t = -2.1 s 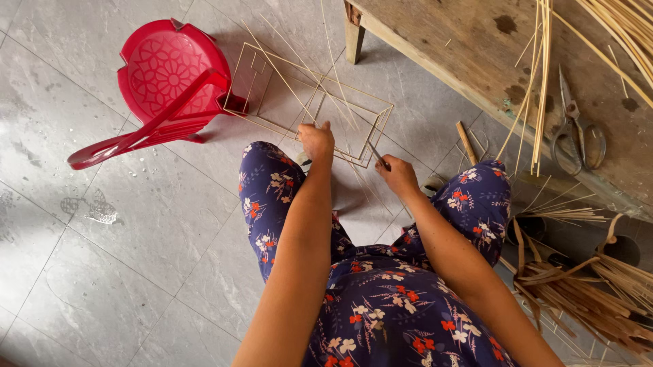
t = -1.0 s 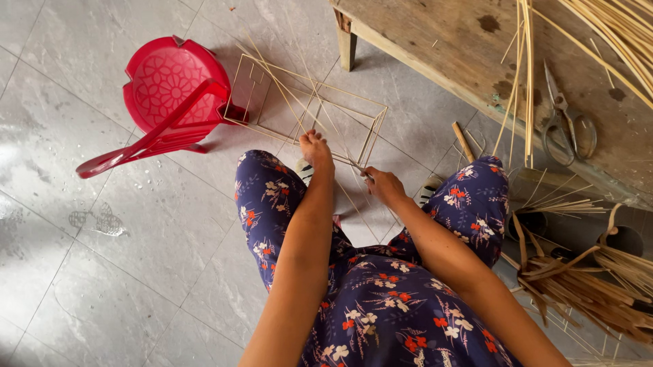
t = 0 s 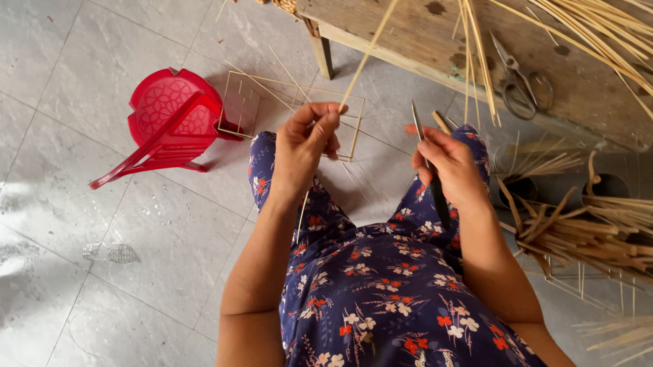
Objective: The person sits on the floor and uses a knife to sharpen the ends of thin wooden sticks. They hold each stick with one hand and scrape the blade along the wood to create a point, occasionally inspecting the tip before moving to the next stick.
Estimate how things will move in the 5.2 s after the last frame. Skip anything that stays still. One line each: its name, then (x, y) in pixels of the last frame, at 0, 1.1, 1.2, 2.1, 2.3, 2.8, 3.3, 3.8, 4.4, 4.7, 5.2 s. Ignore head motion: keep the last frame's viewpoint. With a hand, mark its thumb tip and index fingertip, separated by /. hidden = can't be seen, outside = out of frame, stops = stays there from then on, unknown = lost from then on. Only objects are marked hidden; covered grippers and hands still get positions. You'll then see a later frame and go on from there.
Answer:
black-handled knife: (428, 158) (422, 212) (422, 211) (450, 209) (459, 203) (476, 194) (480, 197) (509, 190) (536, 177) (541, 171) (495, 160)
long thin wooden stick: (342, 107) (421, 168) (419, 171) (446, 175) (445, 178) (447, 171) (447, 171) (415, 184) (371, 195) (308, 182) (356, 154)
left hand: (335, 114)/(344, 109) (398, 196)/(394, 189) (400, 199)/(396, 192) (399, 213)/(399, 206) (395, 214)/(395, 206) (372, 214)/(374, 207) (384, 209)/(387, 205) (357, 216)/(361, 212) (331, 220)/(333, 214) (293, 202)/(298, 197) (351, 172)/(360, 165)
right hand: (423, 143)/(409, 133) (415, 210)/(408, 181) (416, 212)/(409, 183) (442, 204)/(430, 182) (453, 197)/(442, 178) (469, 186)/(461, 168) (474, 185)/(459, 171) (503, 172)/(493, 155) (533, 158)/(520, 142) (542, 148)/(528, 131) (474, 151)/(501, 136)

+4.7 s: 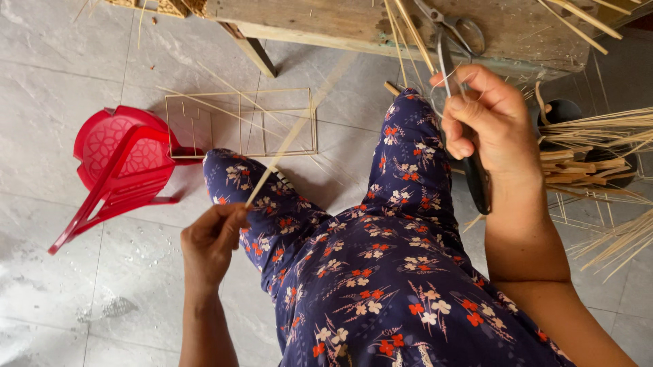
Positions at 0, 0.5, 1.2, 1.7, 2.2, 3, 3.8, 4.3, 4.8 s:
black-handled knife: (460, 118) (426, 118) (427, 132) (503, 118) (487, 129) (369, 179) (380, 166) (374, 173) (400, 153)
long thin wooden stick: (260, 186) (297, 146) (373, 120) (347, 157) (332, 158) (353, 139) (354, 155) (360, 146) (363, 146)
left hand: (242, 210)/(246, 204) (289, 166)/(297, 157) (383, 125)/(383, 128) (351, 171)/(345, 169) (328, 166)/(334, 160) (332, 159)/(336, 156) (338, 174)/(339, 172) (331, 179)/(332, 178) (311, 195)/(313, 193)
right hand: (454, 96)/(439, 82) (405, 114)/(424, 93) (410, 128)/(428, 102) (491, 93)/(512, 58) (480, 93)/(474, 76) (354, 178)/(341, 144) (362, 158)/(356, 143) (362, 168)/(355, 153) (388, 146)/(381, 131)

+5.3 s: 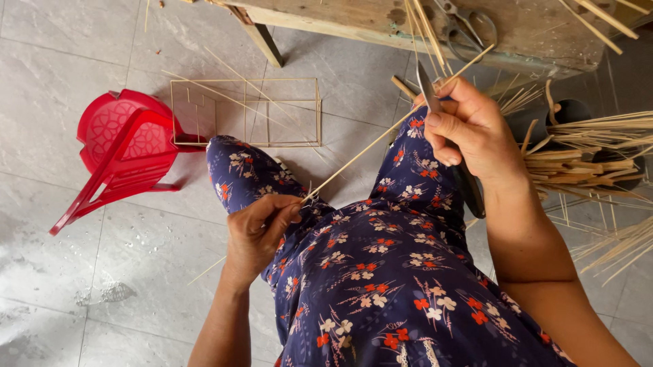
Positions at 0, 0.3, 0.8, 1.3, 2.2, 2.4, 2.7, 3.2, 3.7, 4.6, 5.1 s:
black-handled knife: (443, 133) (471, 123) (441, 134) (392, 179) (421, 146) (421, 152) (411, 155) (377, 169) (374, 168) (413, 140) (455, 115)
long thin wooden stick: (347, 165) (316, 192) (255, 144) (299, 81) (380, 91) (396, 98) (374, 114) (374, 125) (366, 134) (375, 138) (380, 137)
left hand: (294, 207)/(298, 202) (282, 218)/(284, 213) (249, 161)/(250, 155) (299, 82)/(297, 70) (289, 159)/(289, 137) (303, 141)/(301, 123) (329, 152)/(330, 146) (342, 160)/(341, 154) (341, 171)/(340, 167) (313, 198)/(314, 194) (284, 216)/(285, 210)
right hand: (434, 115)/(426, 104) (461, 100)/(453, 91) (429, 113)/(421, 66) (385, 174)/(350, 160) (416, 128)/(395, 86) (414, 137)/(392, 95) (402, 143)/(380, 98) (362, 165)/(354, 144) (362, 161)/(354, 149) (400, 130)/(391, 119) (447, 96)/(437, 86)

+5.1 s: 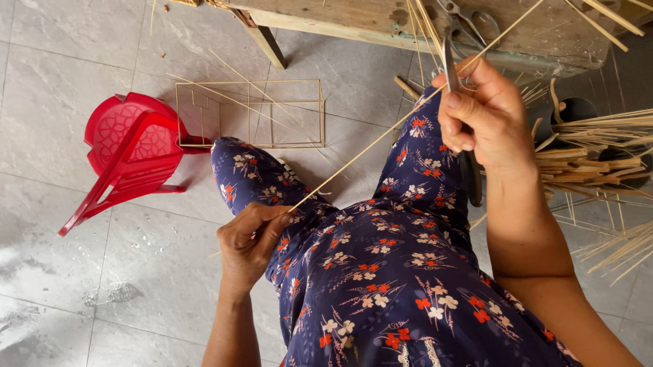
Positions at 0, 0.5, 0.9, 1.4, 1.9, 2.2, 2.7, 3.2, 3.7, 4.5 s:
black-handled knife: (459, 114) (492, 100) (510, 92) (517, 95) (377, 175) (360, 181) (361, 180) (362, 175) (362, 175) (389, 151)
long thin wooden stick: (383, 137) (387, 135) (343, 161) (255, 158) (295, 149) (329, 142) (347, 147) (349, 147) (350, 149) (363, 141)
left hand: (287, 216)/(288, 210) (265, 227)/(266, 222) (246, 231)/(247, 227) (218, 225)/(221, 218) (282, 176)/(294, 169) (311, 171)/(323, 163) (330, 172)/(337, 164) (329, 181)/(336, 173) (330, 179)/(334, 170) (317, 196)/(318, 185)
right hand: (451, 95)/(441, 85) (489, 69)/(480, 68) (503, 60)/(497, 62) (514, 58)/(507, 61) (372, 171)/(349, 142) (349, 183)/(331, 142) (351, 181)/(341, 155) (353, 177)/(346, 154) (353, 180)/(347, 155) (377, 153)/(373, 130)

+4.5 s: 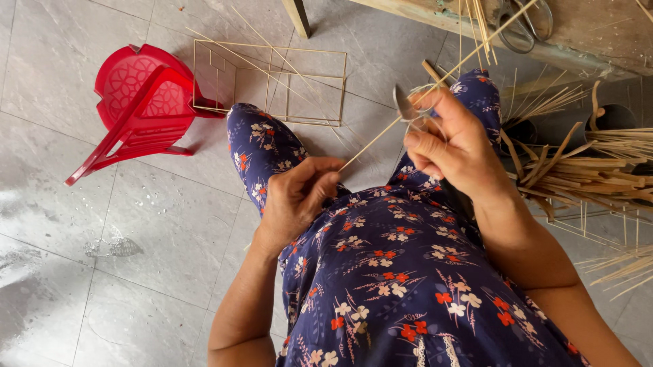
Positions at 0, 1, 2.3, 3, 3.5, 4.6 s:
black-handled knife: (420, 138) (410, 138) (491, 109) (437, 123) (453, 144) (498, 186)
long thin wooden stick: (393, 123) (384, 121) (292, 159) (348, 112) (370, 121) (370, 103)
left hand: (338, 176)/(339, 165) (341, 167)/(349, 161) (266, 188)/(274, 182) (366, 125)/(363, 108) (435, 83)/(424, 82) (409, 83)/(401, 68)
right hand: (407, 138)/(406, 112) (399, 138)/(395, 109) (479, 75)/(475, 61) (417, 119)/(436, 63) (433, 143)/(465, 83) (486, 169)/(475, 138)

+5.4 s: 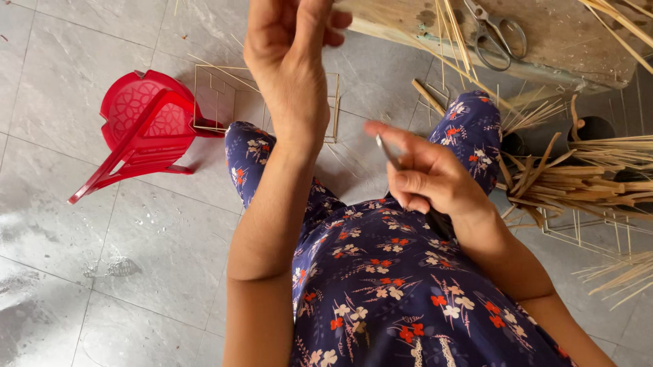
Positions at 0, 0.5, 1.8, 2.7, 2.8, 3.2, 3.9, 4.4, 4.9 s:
black-handled knife: (406, 181) (430, 140) (407, 156) (415, 150) (412, 152) (400, 160) (405, 154) (428, 138) (393, 162)
long thin wooden stick: (372, 20) (414, 86) (385, 127) (388, 130) (388, 131) (383, 133) (393, 136) (396, 137) (379, 135)
left hand: outside/(320, 9) (354, 134)/(363, 131) (355, 165)/(361, 159) (339, 178)/(345, 172) (344, 182)/(347, 173) (358, 169)/(360, 161) (351, 180)/(354, 172) (338, 188)/(342, 181) (347, 174)/(350, 167)
right hand: (396, 174)/(370, 128) (426, 118)/(409, 77) (391, 145)/(385, 124) (401, 141)/(396, 123) (393, 146)/(390, 128) (389, 151)/(385, 131) (387, 148)/(381, 142) (414, 128)/(408, 125) (378, 160)/(370, 142)

